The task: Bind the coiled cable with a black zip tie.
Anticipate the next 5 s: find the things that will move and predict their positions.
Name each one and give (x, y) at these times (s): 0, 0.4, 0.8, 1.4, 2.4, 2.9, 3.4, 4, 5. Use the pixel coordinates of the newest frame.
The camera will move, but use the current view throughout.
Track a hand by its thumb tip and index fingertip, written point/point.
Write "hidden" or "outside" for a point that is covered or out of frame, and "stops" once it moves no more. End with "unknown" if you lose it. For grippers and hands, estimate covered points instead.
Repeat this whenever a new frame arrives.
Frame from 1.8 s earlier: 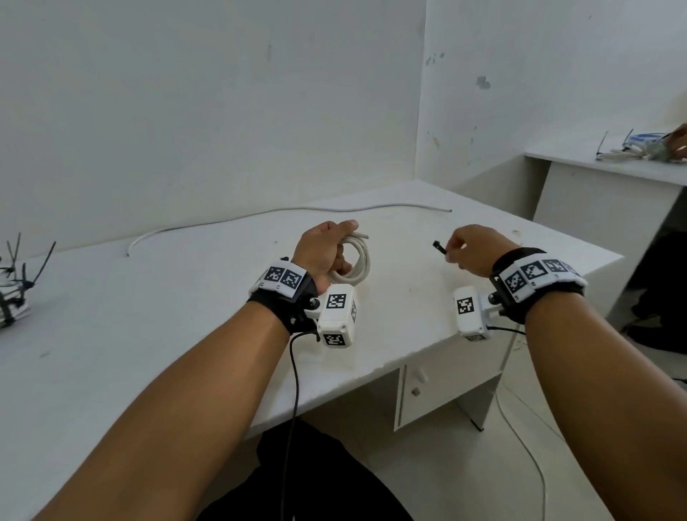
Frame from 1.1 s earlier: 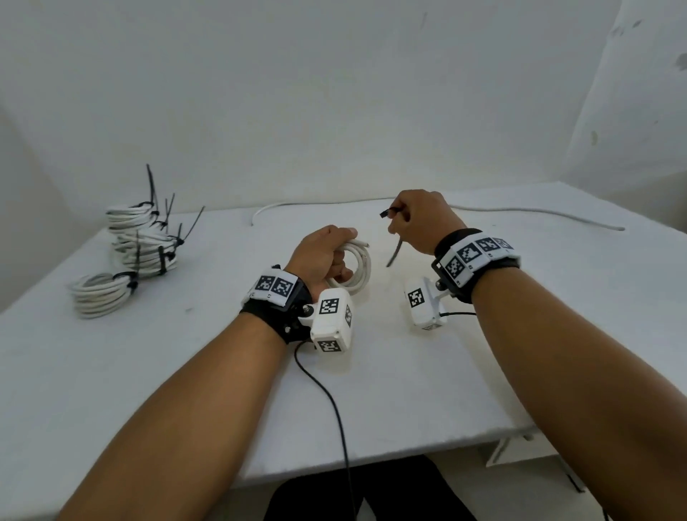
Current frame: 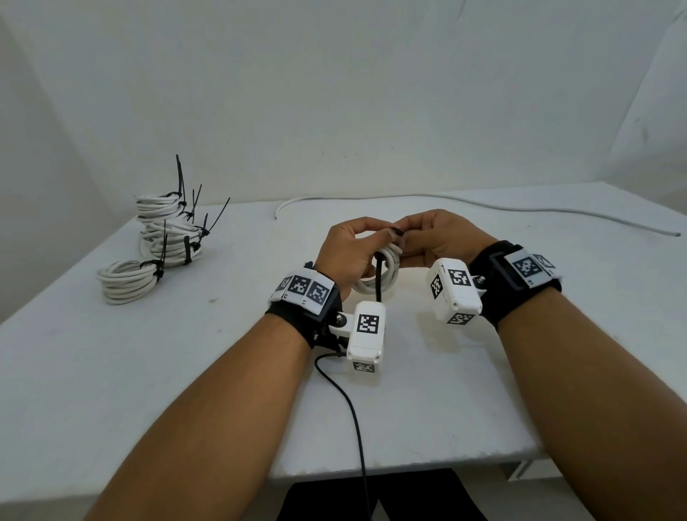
coiled white cable: (381, 269) (362, 254) (373, 266) (370, 269) (370, 267) (373, 264) (359, 228) (354, 226) (370, 262)
black zip tie: (380, 269) (354, 233) (384, 221) (382, 238) (382, 236) (384, 232) (380, 223) (380, 222) (376, 231)
left hand: (393, 233)/(396, 233) (357, 228)/(355, 234) (371, 229)/(364, 240) (368, 231)/(368, 240) (370, 229)/(381, 232) (375, 224)/(386, 226) (372, 212)/(384, 213) (371, 209)/(384, 214) (369, 220)/(383, 235)
right hand: (397, 247)/(387, 240) (367, 272)/(363, 254) (387, 208)/(379, 222) (377, 225)/(379, 242) (377, 232)/(373, 238) (381, 224)/(382, 232) (382, 218)/(399, 227) (380, 210)/(388, 217) (380, 211)/(374, 222)

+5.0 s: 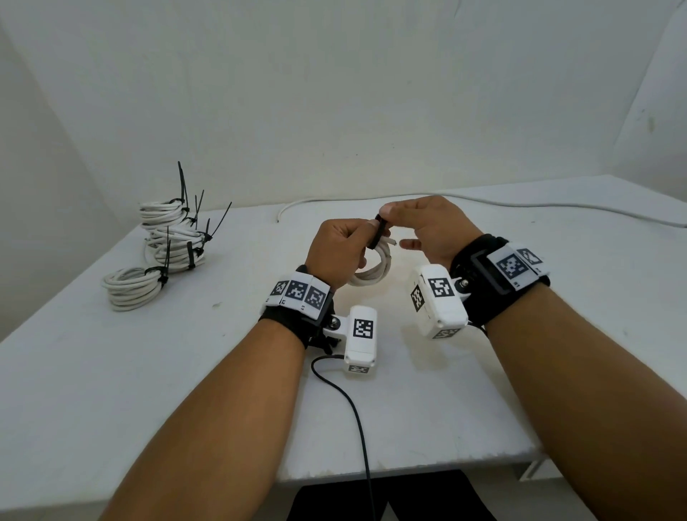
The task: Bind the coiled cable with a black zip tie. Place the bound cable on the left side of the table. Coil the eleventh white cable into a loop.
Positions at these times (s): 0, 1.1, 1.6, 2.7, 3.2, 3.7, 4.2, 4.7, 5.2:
coiled white cable: (372, 263) (384, 270) (364, 249) (144, 270) (130, 265) stops
black zip tie: (378, 232) (386, 237) (363, 214) (170, 242) stops
long white cable: (481, 201) (481, 201) (481, 201) (481, 201) (481, 201) (481, 201) (440, 123) (484, 165) (479, 201)
left hand: (370, 221)/(385, 236) (386, 223)/(392, 243) (356, 207)/(371, 217) (143, 269)/(148, 257) (255, 233)/(261, 234) (293, 208)/(289, 207) (297, 216)/(293, 215) (331, 208)/(343, 214) (340, 201)/(355, 199)
right hand: (380, 211)/(375, 223) (387, 205)/(378, 221) (385, 205)/(374, 227) (362, 283)/(353, 267) (367, 274)/(400, 266) (369, 270)/(415, 238) (370, 273)/(415, 239) (375, 265)/(413, 240) (354, 225)/(357, 245)

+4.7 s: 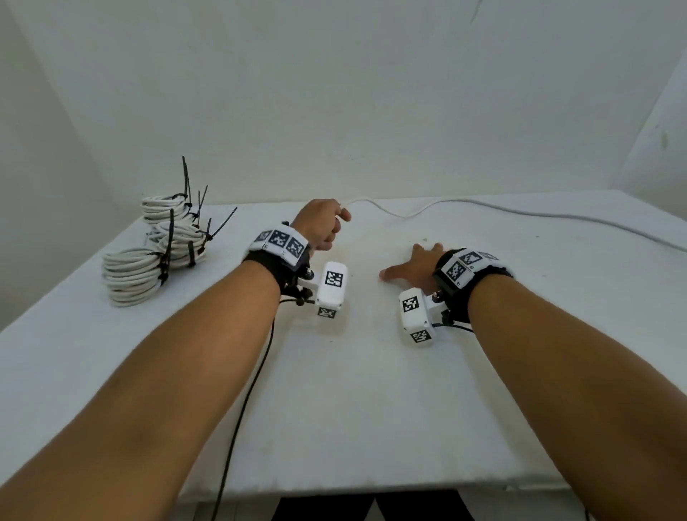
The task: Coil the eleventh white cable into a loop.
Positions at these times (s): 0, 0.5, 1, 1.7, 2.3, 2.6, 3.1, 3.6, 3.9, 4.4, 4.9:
long white cable: (494, 206) (486, 236) (520, 253) (345, 259) (348, 246) (343, 246) (359, 261) (345, 244) (340, 251) (352, 268) (351, 255)
left hand: (335, 213)/(347, 220) (345, 210)/(360, 208) (360, 251)/(374, 266) (344, 233)/(359, 238) (340, 207)/(365, 227) (339, 215)/(357, 214) (362, 234)/(364, 270) (344, 215)/(363, 216) (343, 223)/(354, 235) (360, 247)/(370, 277) (345, 210)/(345, 239)
right hand: (376, 273)/(416, 248) (358, 233)/(359, 254) (372, 247)/(380, 248) (354, 285)/(345, 286) (372, 223)/(376, 252) (354, 270)/(351, 279) (360, 255)/(375, 253) (360, 260)/(369, 282) (351, 290)/(344, 294) (362, 254)/(375, 252) (371, 217)/(356, 233)

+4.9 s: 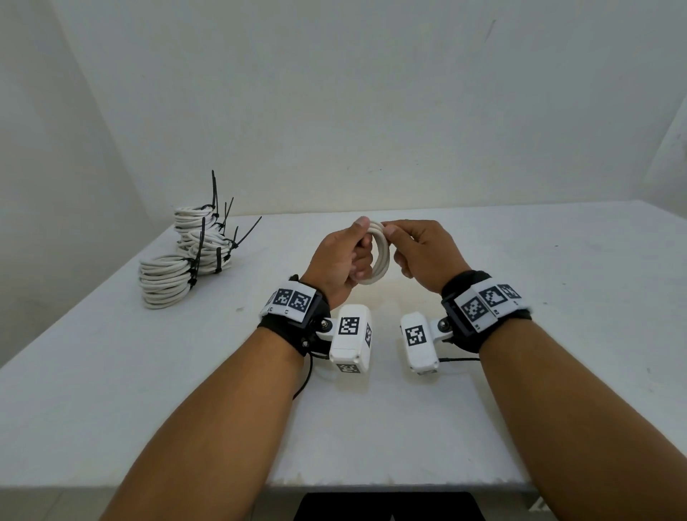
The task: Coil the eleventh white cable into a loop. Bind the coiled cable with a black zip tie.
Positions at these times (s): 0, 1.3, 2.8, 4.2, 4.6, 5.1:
long white cable: (372, 252) (371, 282) (558, 303) (464, 282) (398, 286) (401, 289)
black zip tie: hidden hidden outside (529, 278) (407, 260) (407, 293)
left hand: (363, 218)/(363, 245) (353, 262)/(378, 255) (561, 264)/(550, 280) (462, 247)/(455, 261) (405, 257)/(389, 268) (405, 256)/(413, 258)
right hand: (389, 225)/(374, 240) (376, 273)/(390, 283) (645, 311)/(626, 317) (530, 263)/(524, 269) (409, 257)/(415, 253) (413, 265)/(412, 261)

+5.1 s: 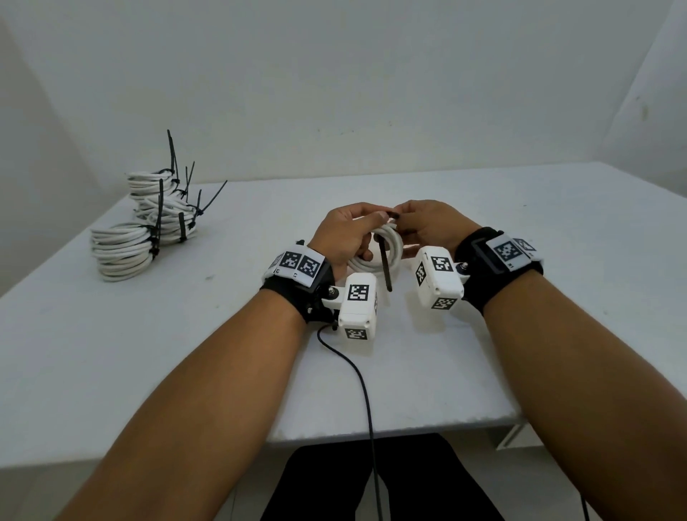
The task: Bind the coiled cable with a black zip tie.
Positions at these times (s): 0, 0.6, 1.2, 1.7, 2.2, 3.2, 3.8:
black zip tie: (384, 251) (382, 205) (380, 227) (385, 221) (373, 219) (400, 213) (396, 214)
left hand: (381, 216)/(389, 218) (371, 215)/(367, 226) (371, 219)/(372, 226) (377, 209)/(381, 211) (368, 208)/(376, 211) (392, 214)/(396, 231) (393, 215)/(390, 233)
right hand: (390, 226)/(388, 222) (381, 203)/(381, 203) (393, 230)/(373, 227) (385, 215)/(388, 222) (374, 212)/(365, 221) (393, 192)/(387, 209) (392, 200)/(389, 216)

